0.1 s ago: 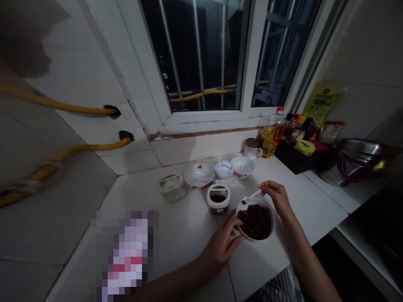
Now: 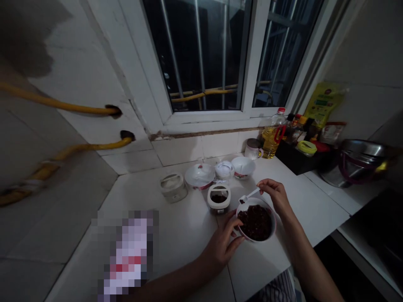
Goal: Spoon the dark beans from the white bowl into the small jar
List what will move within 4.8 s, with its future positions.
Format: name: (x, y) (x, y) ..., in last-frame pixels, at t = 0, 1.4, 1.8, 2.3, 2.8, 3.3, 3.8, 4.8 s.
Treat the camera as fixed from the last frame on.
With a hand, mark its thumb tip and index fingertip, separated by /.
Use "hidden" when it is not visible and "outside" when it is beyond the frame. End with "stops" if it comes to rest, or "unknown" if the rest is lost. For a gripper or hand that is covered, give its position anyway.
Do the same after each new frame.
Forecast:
small white plastic spoon: (249, 195) (247, 200) (247, 198) (232, 188) (246, 196) (247, 204) (246, 198) (249, 194)
right hand: (259, 185)/(259, 187) (249, 189)/(249, 193) (252, 185)/(251, 186) (243, 178)/(242, 180) (254, 184)/(253, 188) (251, 191)/(251, 195) (253, 187)/(253, 188) (257, 183)/(257, 188)

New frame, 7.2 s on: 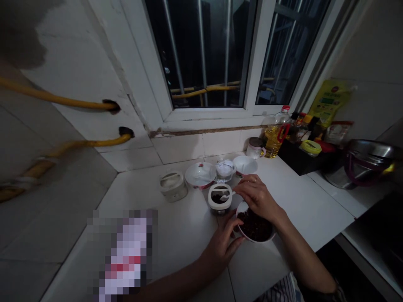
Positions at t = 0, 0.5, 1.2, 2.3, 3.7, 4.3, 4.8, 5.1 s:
small white plastic spoon: (229, 195) (229, 193) (246, 201) (249, 200) (233, 187) (250, 200) stops
left hand: (239, 237)/(243, 227) (240, 237)/(244, 226) (240, 237)/(243, 227) (237, 240)/(244, 218) (236, 240)/(245, 219) (236, 241)/(245, 220) (235, 242)/(246, 223) (236, 243)/(247, 227)
right hand: (239, 192)/(232, 194) (243, 189)/(236, 191) (252, 196)/(249, 200) (256, 189)/(255, 190) (245, 180)/(243, 184) (258, 188)/(257, 192) stops

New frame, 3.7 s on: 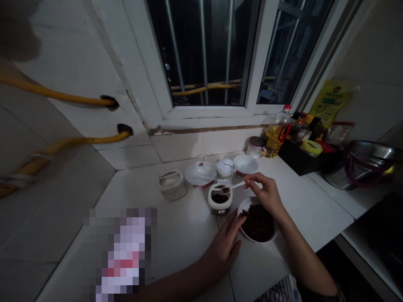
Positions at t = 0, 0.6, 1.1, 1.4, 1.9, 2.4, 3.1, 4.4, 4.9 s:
small white plastic spoon: (234, 187) (250, 200) (250, 202) (250, 201) (250, 201) (251, 199) (231, 192) (250, 200) (228, 195)
left hand: (236, 240)/(245, 219) (235, 241)/(245, 220) (235, 242)/(246, 223) (236, 243)/(247, 227) (235, 243)/(246, 228) (235, 243)/(246, 229) (235, 243)/(246, 227) (235, 246)/(248, 233) (234, 247)/(248, 234)
right hand: (246, 180)/(244, 184) (258, 188)/(258, 193) (257, 191)/(255, 195) (257, 190)/(257, 193) (258, 189)/(257, 191) (260, 187)/(259, 189) (246, 190)/(238, 191) (257, 189)/(257, 191) (242, 192)/(234, 193)

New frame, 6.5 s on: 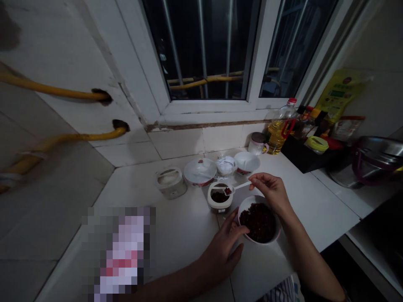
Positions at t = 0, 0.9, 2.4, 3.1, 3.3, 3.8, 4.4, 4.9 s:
small white plastic spoon: (237, 188) (251, 207) (234, 191) (251, 206) (250, 204) (252, 201) (236, 188) (256, 197)
right hand: (251, 179)/(249, 182) (256, 197)/(252, 202) (253, 188)/(246, 188) (257, 196)/(252, 201) (256, 193)/(255, 198) (261, 188)/(260, 190) (250, 183)/(247, 185) (266, 186)/(265, 192)

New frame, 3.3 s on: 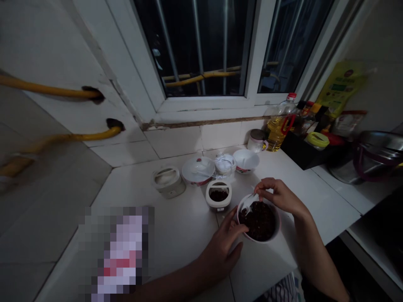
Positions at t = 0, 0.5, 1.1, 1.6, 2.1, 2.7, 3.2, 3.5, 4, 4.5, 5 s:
small white plastic spoon: (249, 202) (251, 199) (235, 187) (255, 195) (251, 202) (266, 196) (252, 197) (253, 199) (249, 197) stops
left hand: (234, 243)/(248, 232) (237, 244)/(248, 233) (235, 244)/(248, 232) (234, 244)/(248, 233) (234, 244)/(248, 232) (235, 242)/(248, 232) (234, 241)/(248, 231) (238, 247)/(253, 242) (248, 262)/(260, 246) (241, 254)/(257, 241) (235, 256)/(256, 237)
right hand: (255, 191)/(254, 196) (260, 185)/(259, 188) (249, 181)/(245, 183) (265, 184)/(264, 189) (255, 189)/(255, 195) (273, 189)/(267, 189) (258, 187)/(254, 189) (257, 188)/(254, 189) (252, 185)/(248, 186) (254, 184)/(250, 185) (253, 180)/(251, 180)

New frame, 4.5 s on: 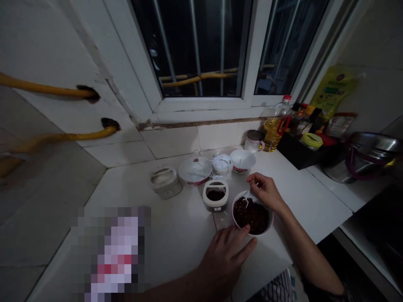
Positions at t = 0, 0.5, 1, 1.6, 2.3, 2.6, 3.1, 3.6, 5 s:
left hand: (237, 252)/(254, 239) (232, 254)/(253, 236) (230, 255)/(248, 231) (231, 258)/(248, 229) (236, 248)/(246, 228) (243, 235)/(244, 222) (243, 236)/(246, 231) (245, 238)/(246, 234) (245, 234)/(244, 228)

